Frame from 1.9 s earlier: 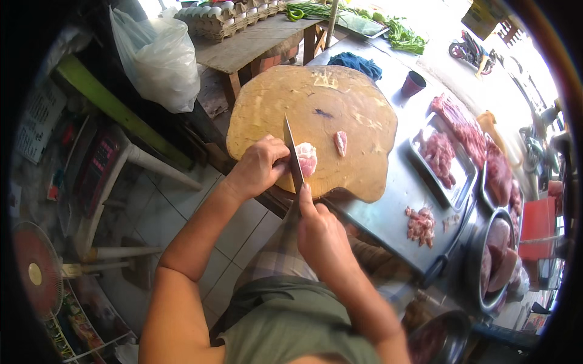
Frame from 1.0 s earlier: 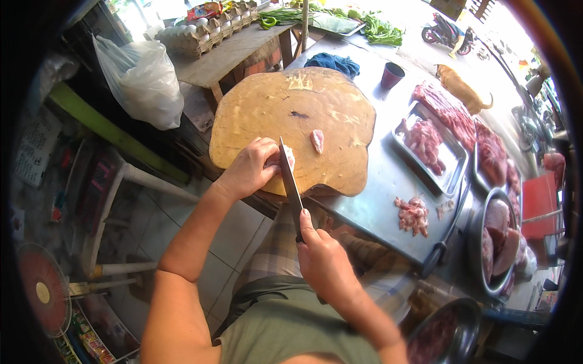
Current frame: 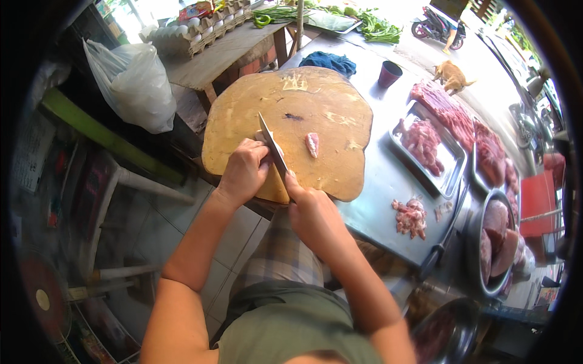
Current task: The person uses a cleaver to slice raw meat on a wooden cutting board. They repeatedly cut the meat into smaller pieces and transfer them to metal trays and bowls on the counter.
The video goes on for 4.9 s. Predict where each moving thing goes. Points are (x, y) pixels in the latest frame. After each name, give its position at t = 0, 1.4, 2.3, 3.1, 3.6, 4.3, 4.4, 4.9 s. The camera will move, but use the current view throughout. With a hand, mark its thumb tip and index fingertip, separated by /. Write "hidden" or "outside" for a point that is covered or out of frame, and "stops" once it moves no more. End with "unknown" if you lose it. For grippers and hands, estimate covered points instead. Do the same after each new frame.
large black-handled knife: (278, 157) (276, 143) (298, 185) (374, 221) (390, 239) (415, 262) (417, 260) (426, 260)
small fatty chunk of pork: (267, 146) (257, 131) (239, 148) (295, 125) (335, 160) hidden hidden hidden
left hand: (268, 159)/(270, 156) (255, 128)/(251, 128) (245, 156)/(240, 143) (303, 136)/(307, 129) (353, 152)/(356, 142) (405, 105)/(404, 103) (391, 113)/(389, 105) (422, 147)/(424, 148)
right hand: (296, 204)/(291, 172) (292, 176)/(283, 159) (315, 224)/(311, 191) (361, 264)/(380, 236) (374, 275)/(390, 252) (398, 290)/(415, 272) (401, 289)/(417, 272) (409, 289)/(426, 273)

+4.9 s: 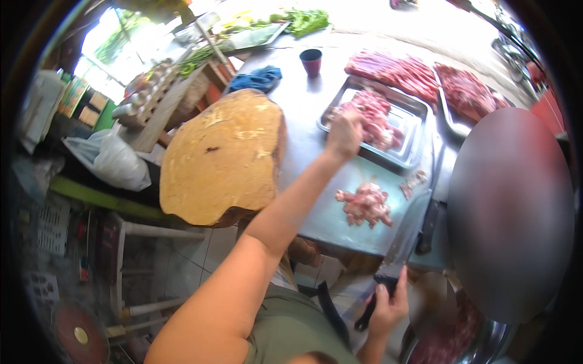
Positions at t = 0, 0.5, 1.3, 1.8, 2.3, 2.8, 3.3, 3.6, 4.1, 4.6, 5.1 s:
large black-handled knife: (399, 249) (369, 238) (365, 239) (393, 256) (385, 244) (393, 253) (396, 257) (397, 253) (410, 253) (409, 270) (410, 271)
left hand: (358, 122)/(363, 121) (252, 197)/(256, 178) (194, 123)/(189, 118) (357, 151)/(357, 148) (292, 191)/(294, 184) (296, 179)/(293, 170) (323, 150)/(321, 149) (362, 130)/(363, 124) (369, 148)/(365, 149) (471, 232)/(484, 200) (467, 223)/(480, 202)
right hand: (380, 288)/(403, 265) (355, 277)/(376, 253) (345, 276)/(367, 253) (373, 288)/(398, 267) (369, 282)/(391, 259) (374, 289)/(398, 266) (370, 291)/(392, 270) (365, 291)/(387, 269) (375, 285)/(401, 266) (375, 295)/(397, 273) (375, 291)/(402, 269)

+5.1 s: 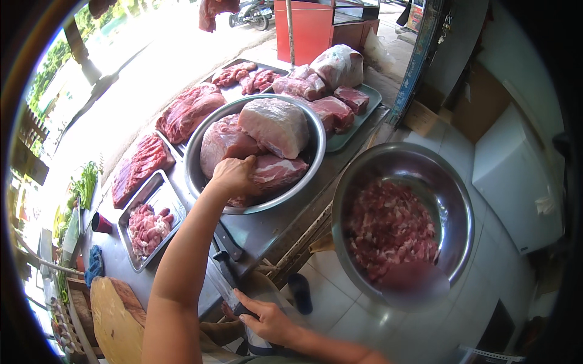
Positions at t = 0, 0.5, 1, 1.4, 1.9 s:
large black-handled knife: (226, 289) (247, 276) (213, 222) (213, 209) (218, 216)
left hand: (256, 194)/(251, 166) (166, 191)/(162, 189) (145, 296)/(135, 282) (146, 296)/(140, 290) (141, 298)/(140, 297)
right hand: (243, 317)/(236, 287) (267, 307)/(264, 277) (235, 247)/(221, 227) (231, 233)/(223, 215) (320, 187)/(311, 184)

